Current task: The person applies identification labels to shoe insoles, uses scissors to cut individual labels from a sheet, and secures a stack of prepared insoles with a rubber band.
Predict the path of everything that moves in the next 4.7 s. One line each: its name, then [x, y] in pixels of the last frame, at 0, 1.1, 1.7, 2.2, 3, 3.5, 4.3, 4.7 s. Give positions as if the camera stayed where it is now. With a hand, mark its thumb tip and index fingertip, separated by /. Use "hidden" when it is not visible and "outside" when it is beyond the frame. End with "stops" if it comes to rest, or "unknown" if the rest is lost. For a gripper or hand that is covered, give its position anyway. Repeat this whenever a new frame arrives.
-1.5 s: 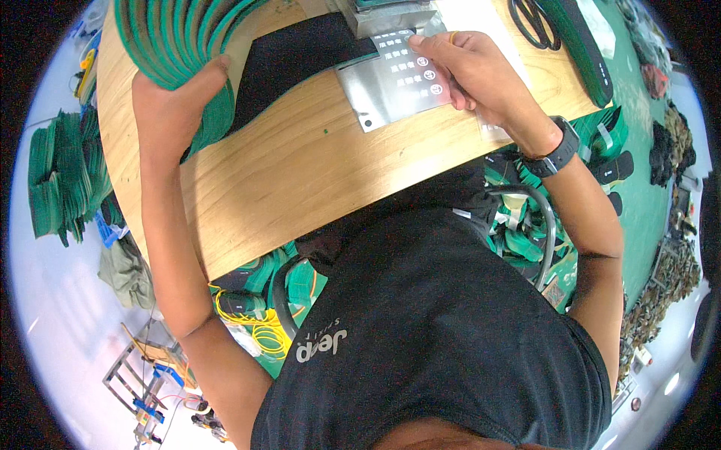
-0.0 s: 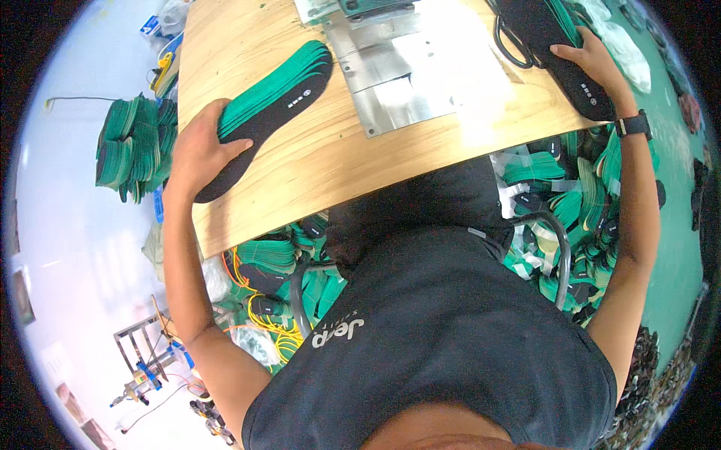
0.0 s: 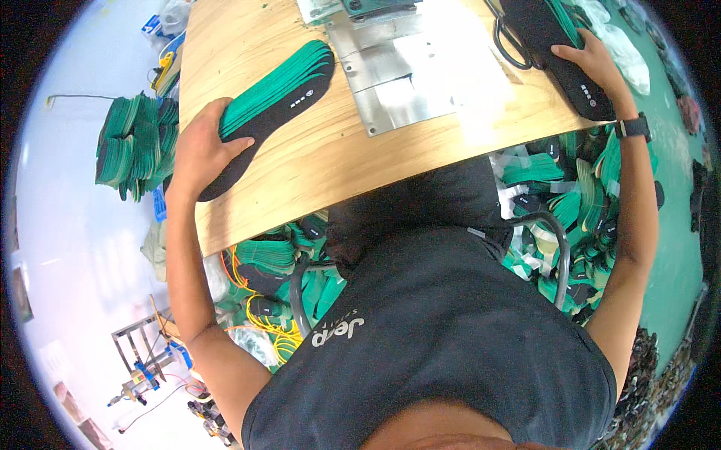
stack of black and green insoles with white logos: [268, 110] [196, 131] [209, 136] [217, 134] [207, 148] [200, 184] [193, 332] [255, 76]
stack of black and green insoles with white logos: [563, 51] [237, 183] [211, 181] [219, 176] [213, 185] [212, 218] [228, 387] [287, 153]
yellow rubber band: hidden hidden [252, 95] hidden hidden [217, 142] [115, 246] [216, 105]
left hand: [243, 138]/[227, 103] [158, 218]/[123, 204] [229, 196]/[156, 157] [237, 196]/[174, 149] [233, 204]/[168, 159] [171, 192]/[179, 166] [106, 236]/[100, 218] [123, 246]/[125, 225]
right hand: [561, 46]/[577, 30] [273, 161]/[229, 106] [276, 159]/[209, 103] [266, 151]/[209, 107] [263, 164]/[191, 121] [259, 200]/[192, 165] [312, 324]/[220, 263] [311, 170]/[276, 46]

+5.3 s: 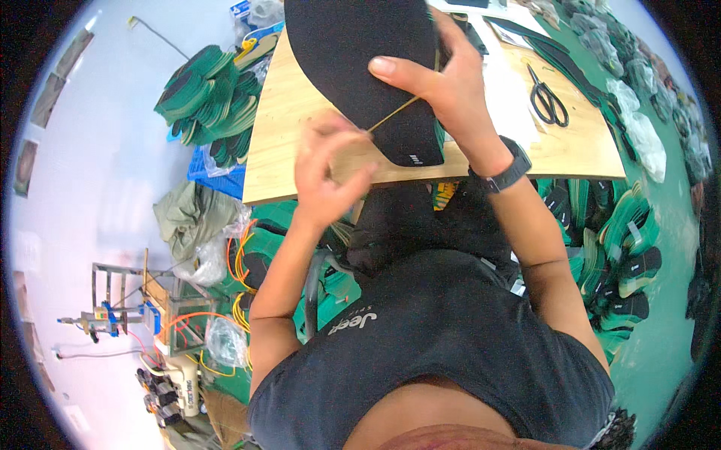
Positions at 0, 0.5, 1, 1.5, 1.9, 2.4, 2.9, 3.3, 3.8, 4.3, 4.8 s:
stack of black and green insoles with white logos: [394, 67] [398, 58] [252, 192] [232, 242] [252, 223] [252, 223] [252, 223] hidden hidden hidden hidden
stack of black and green insoles with white logos: [377, 73] [422, 63] [245, 202] [242, 236] [254, 216] [254, 216] [254, 216] hidden hidden hidden hidden
yellow rubber band: [397, 111] [379, 55] hidden hidden hidden hidden hidden hidden hidden hidden hidden
stack of black-topped green insoles: hidden hidden hidden hidden [195, 98] [183, 91] [189, 95] [319, 113] [339, 111] [338, 111] [355, 84]
stack of tan-backed green insoles: hidden hidden hidden hidden [205, 106] [195, 101] [194, 115] [299, 107] [314, 119] [304, 128] [314, 110]
left hand: [386, 172]/[359, 135] [351, 113]/[281, 65] [205, 183]/[198, 163] [245, 240]/[231, 255] [185, 139]/[173, 153] [180, 92]/[182, 108] [168, 92]/[156, 103] [311, 123]/[281, 84] [315, 97]/[292, 78] [316, 98]/[308, 78] [321, 74]/[328, 57]
right hand: [379, 54]/[396, 7] outside [313, 152]/[300, 135] [364, 163]/[362, 161] [365, 170]/[362, 166] [364, 177]/[362, 173] [364, 174]/[362, 167] [335, 117]/[343, 100] [325, 123]/[351, 80] [316, 127]/[346, 80] [350, 100]/[360, 61]

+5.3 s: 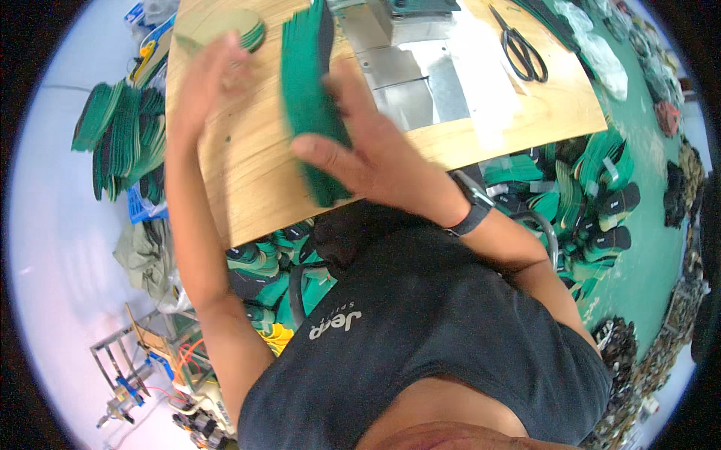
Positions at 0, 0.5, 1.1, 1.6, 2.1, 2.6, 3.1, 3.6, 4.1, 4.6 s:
stack of black-topped green insoles: [313, 103] [269, 108] [295, 161] [282, 154] [290, 161] [301, 166] [327, 144] [340, 134] [342, 132] [337, 135]
stack of tan-backed green insoles: [223, 32] [209, 65] stops
left hand: [232, 53]/[223, 39] [232, 163]/[208, 88] [261, 198]/[257, 113] [248, 190]/[206, 140] [254, 199]/[209, 159] [254, 201]/[211, 164] [259, 182]/[226, 137] [211, 158]/[225, 130] [276, 195]/[230, 138] [276, 208]/[232, 141]
right hand: [300, 157]/[321, 77] [492, 45]/[505, 37] [348, 147]/[329, 105] [365, 136]/[350, 85] [369, 147]/[351, 77] [371, 145]/[360, 77] [414, 146]/[391, 103] [446, 75]/[421, 62] [427, 144]/[430, 86] [427, 147]/[432, 80]

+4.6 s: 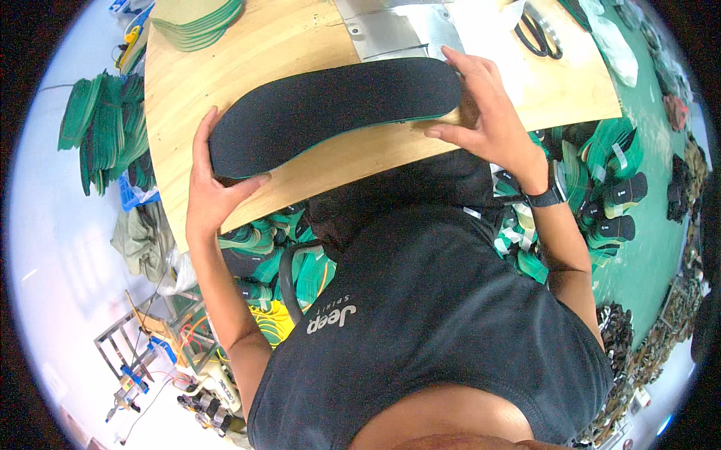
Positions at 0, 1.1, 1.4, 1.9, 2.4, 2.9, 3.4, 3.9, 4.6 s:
stack of black-topped green insoles: [332, 103] [323, 39] stops
black scissors: [535, 28] [535, 28] [535, 28] [535, 28] [535, 28] [575, 51] [493, 148] [475, 163] [454, 164]
clear sheet of white labels: [513, 16] hidden hidden [529, 11] [490, 115] [443, 114] [412, 81] [381, 88] [383, 126]
left hand: [265, 181]/[219, 110] [259, 97]/[218, 40] [225, 109]/[183, 65] [334, 97]/[341, 81] [504, 84]/[500, 91] [458, 75]/[465, 80] [433, 50]/[436, 49] [391, 66]/[392, 65] [405, 108]/[405, 103]
right hand: [434, 122]/[446, 49] [425, 38]/[435, 5] [484, 37]/[503, 6] [558, 25]/[567, 21] [552, 77]/[542, 82] [578, 40]/[576, 37] [491, 204]/[479, 136] [491, 241]/[457, 155] [471, 235]/[435, 148]

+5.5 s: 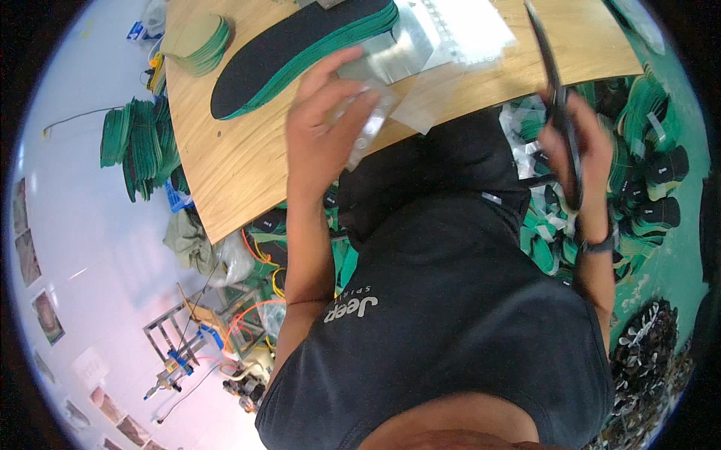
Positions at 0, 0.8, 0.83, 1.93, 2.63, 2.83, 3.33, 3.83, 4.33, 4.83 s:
stack of black-topped green insoles: [299, 54] [299, 54] [299, 54] [302, 40] [300, 42] [300, 42] [301, 39] [300, 43] [304, 40] [308, 36]
black scissors: [558, 103] outside stops
clear sheet of white labels: [370, 124] [400, 111] [399, 105] [385, 25] [388, 31] [384, 27] [453, 9] [384, 16] [386, 26] [381, 19]
left hand: [378, 95]/[377, 86] [359, 76]/[382, 62] [352, 72]/[373, 57] [333, 48]/[312, 12] [330, 44]/[309, 8] [325, 45]/[310, 24] [264, 29]/[270, 32] [276, 34]/[281, 29] [292, 38]/[293, 13] [328, 50]/[308, 1]
right hand: [531, 129]/[545, 93] [413, 108]/[417, 116] [413, 104]/[416, 115] [390, 16]/[393, 34] [394, 17]/[395, 37] [398, 16]/[398, 36] [460, 8]/[452, 20] [400, 18]/[406, 38] [397, 17]/[405, 40] [401, 16]/[401, 35]

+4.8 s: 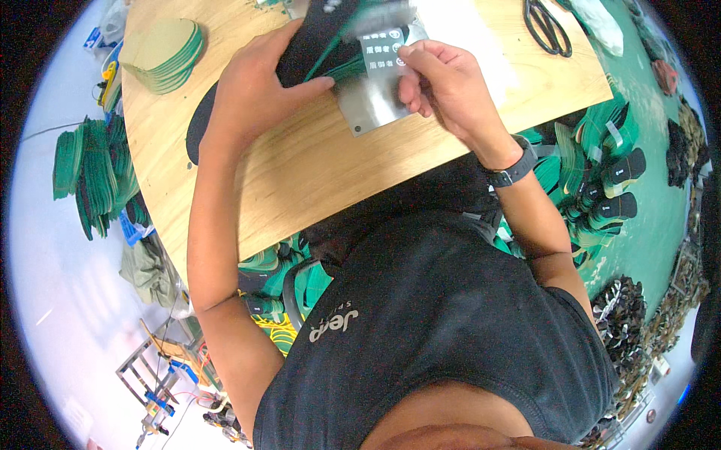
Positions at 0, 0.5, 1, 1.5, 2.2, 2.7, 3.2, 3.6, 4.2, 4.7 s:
stack of black-topped green insoles: [304, 62] [292, 69] [294, 69] [293, 72] [299, 65] [289, 70] [291, 73] [295, 71] [298, 63] [286, 69]
clear sheet of white labels: [385, 49] [411, 38] [401, 37] [382, 45] [385, 48] [391, 34] [377, 42] [383, 53] [444, 43] [374, 43]
left hand: [320, 78]/[302, 19] [249, 47]/[256, 37] [250, 24]/[265, 31] [255, 29]/[259, 27] [331, 79]/[306, 35] [249, 48]/[251, 38] [251, 52]/[257, 44] [301, 67]/[288, 50] [299, 67]/[283, 56] [249, 54]/[250, 45]
right hand: [408, 49]/[404, 70] [427, 36]/[419, 52] [425, 39]/[421, 61] [403, 47]/[407, 70] [404, 46]/[402, 62] [416, 39]/[412, 59] [399, 44]/[404, 62] [397, 39]/[409, 65] [458, 29]/[450, 39] [391, 40]/[403, 60]

